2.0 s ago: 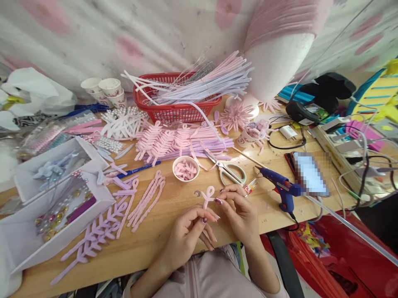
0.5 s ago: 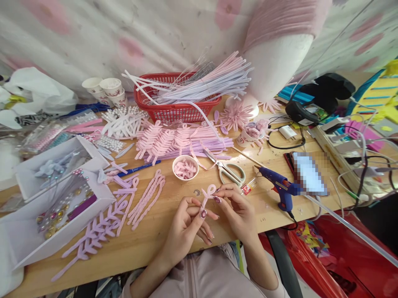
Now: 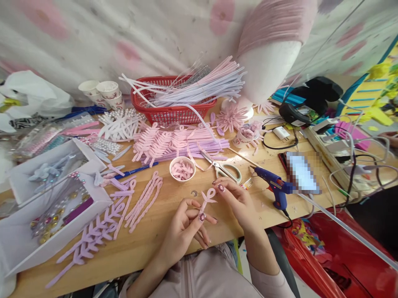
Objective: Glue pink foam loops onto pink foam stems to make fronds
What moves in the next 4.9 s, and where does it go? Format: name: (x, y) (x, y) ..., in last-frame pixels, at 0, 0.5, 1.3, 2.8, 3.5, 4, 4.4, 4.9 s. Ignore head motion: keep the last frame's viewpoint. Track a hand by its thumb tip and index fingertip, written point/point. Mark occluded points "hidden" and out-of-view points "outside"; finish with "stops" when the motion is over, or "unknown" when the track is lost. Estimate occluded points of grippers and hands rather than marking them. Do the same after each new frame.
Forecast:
pink looped stem frond: (205, 204) (207, 201) (196, 200) (193, 197) (192, 197) (186, 195) (160, 193) (150, 195)
blue hot glue gun: (275, 184) (275, 184) (278, 184) (230, 218) (230, 221) (280, 190) (274, 182) (275, 184)
left hand: (205, 211)/(198, 210) (205, 210)/(204, 215) (195, 211)/(195, 214) (194, 209)/(194, 214) (194, 209)/(194, 214) (187, 210)/(187, 215) (169, 204)/(166, 217) (160, 202)/(161, 220)
right hand: (219, 186)/(213, 192) (219, 185)/(218, 192) (268, 187)/(269, 187) (217, 217)/(229, 227) (216, 221)/(229, 230) (268, 188)/(267, 195) (269, 199)/(281, 208) (200, 173)/(196, 173)

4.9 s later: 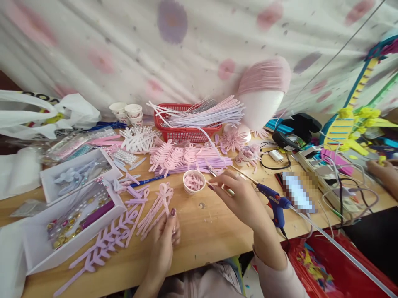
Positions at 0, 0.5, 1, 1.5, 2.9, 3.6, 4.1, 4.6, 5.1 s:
pink looped stem frond: (165, 203) (170, 202) (180, 188) (185, 189) (181, 188) (203, 193) (190, 188) (184, 190) (205, 190)
short pink foam strip: hidden (199, 178) (200, 201) (209, 207) (204, 207) (213, 193) (210, 206) (211, 205) (214, 194)
left hand: (176, 209)/(173, 228) (181, 210)/(174, 227) (194, 196)/(194, 199) (205, 199)/(198, 207) (198, 198)/(192, 208) (201, 203)/(205, 215) (200, 198)/(199, 204) (201, 201)/(198, 210) (204, 200)/(207, 213)
right hand: (212, 184)/(208, 185) (205, 177)/(199, 181) (206, 200)/(206, 204) (216, 203)/(215, 210) (211, 204)/(212, 208) (221, 193)/(220, 195) (219, 201)/(218, 205) (220, 201)/(220, 205) (223, 192)/(223, 195)

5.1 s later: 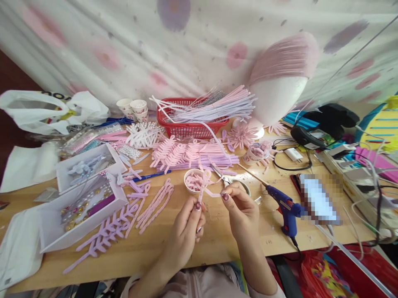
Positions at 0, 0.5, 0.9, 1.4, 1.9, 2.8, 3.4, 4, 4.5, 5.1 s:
pink looped stem frond: (203, 190) (207, 193) (208, 193) (211, 194) (209, 195) (206, 209) (208, 209) (206, 208) (217, 200) (209, 183)
blue hot glue gun: (286, 204) (286, 204) (286, 204) (286, 204) (286, 204) (286, 204) (286, 204) (286, 204) (286, 204) (306, 216)
short pink foam strip: (212, 195) (209, 188) (210, 190) (213, 190) (212, 192) (208, 206) (209, 206) (207, 205) (218, 197) (210, 179)
left hand: (200, 201)/(204, 214) (206, 201)/(210, 216) (205, 203)/(211, 218) (208, 206)/(212, 219) (207, 207)/(212, 220) (204, 221)/(208, 233) (205, 219)/(209, 232) (205, 219)/(207, 231) (213, 212)/(215, 224) (209, 196)/(213, 207)
right hand: (223, 194)/(222, 197) (219, 188)/(219, 191) (220, 189)/(219, 193) (222, 189)/(221, 193) (228, 192)/(226, 191) (220, 206)/(217, 206) (217, 206)/(215, 209) (229, 203)/(224, 216) (296, 228)/(316, 235) (288, 208)/(280, 212)

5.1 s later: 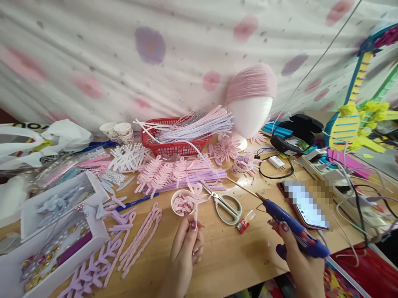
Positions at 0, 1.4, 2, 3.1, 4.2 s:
pink looped stem frond: (196, 204) (202, 209) (203, 209) (156, 218) (152, 218)
blue hot glue gun: (294, 228) (245, 242) (246, 243) (272, 218) (272, 218)
short pink foam strip: (197, 200) (202, 205) (203, 206) (154, 211) (152, 211)
left hand: (195, 221)/(202, 231) (201, 225)/(207, 237) (201, 225)/(206, 239) (167, 235)/(164, 249) (159, 236)/(162, 245)
right hand: (277, 221)/(271, 225) (233, 246)/(233, 253) (236, 248)/(234, 254) unknown

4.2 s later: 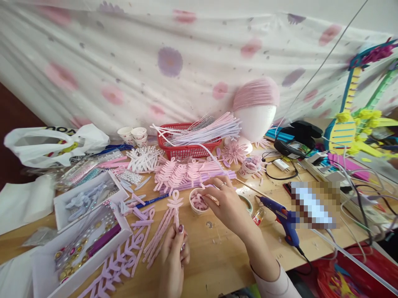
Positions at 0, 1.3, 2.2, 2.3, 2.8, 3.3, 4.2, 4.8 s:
pink looped stem frond: (176, 211) (195, 208) (200, 209) (198, 208) (193, 207) (193, 206) (187, 206) (194, 206)
short pink foam strip: (175, 205) (194, 201) (198, 201) (196, 200) (191, 200) (192, 201) (186, 201) (194, 200)
left hand: (187, 225)/(185, 236) (213, 224)/(207, 234) (216, 225)/(211, 232) (215, 225)/(209, 232) (207, 222)/(204, 231) (210, 222)/(206, 228) (204, 222)/(204, 233) (208, 223)/(207, 232)
right hand: (204, 194)/(199, 196) (220, 220)/(215, 223) (226, 220)/(220, 221) (227, 222)/(221, 222) (229, 223)/(227, 226) (229, 228)/(228, 230) (225, 228)/(220, 230) (223, 233)/(218, 233)

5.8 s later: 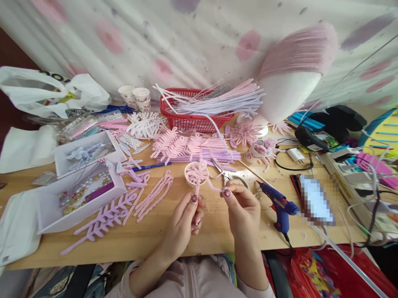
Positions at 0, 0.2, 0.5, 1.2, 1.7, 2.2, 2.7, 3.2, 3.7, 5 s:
pink looped stem frond: (198, 182) (205, 185) (205, 186) (208, 187) (208, 188) (210, 191) (210, 191) (209, 190) (208, 191) (209, 193)
short pink foam strip: (200, 176) (206, 180) (207, 180) (210, 180) (211, 181) (212, 184) (213, 184) (211, 184) (211, 186) (212, 190)
left hand: (199, 195)/(201, 210) (202, 197)/(206, 212) (203, 197)/(206, 213) (205, 200)/(207, 217) (205, 201)/(207, 216) (206, 204)/(207, 220) (204, 204)/(207, 220) (205, 204)/(207, 220) (202, 197)/(206, 201) (201, 201)/(205, 208)
right hand: (223, 191)/(222, 193) (221, 187)/(220, 189) (220, 185)/(219, 187) (218, 186)/(218, 191) (221, 184)/(217, 189) (217, 187)/(216, 188) (218, 189)/(216, 188) (217, 191)/(216, 191) (216, 192)/(215, 192) (215, 197)/(214, 198)

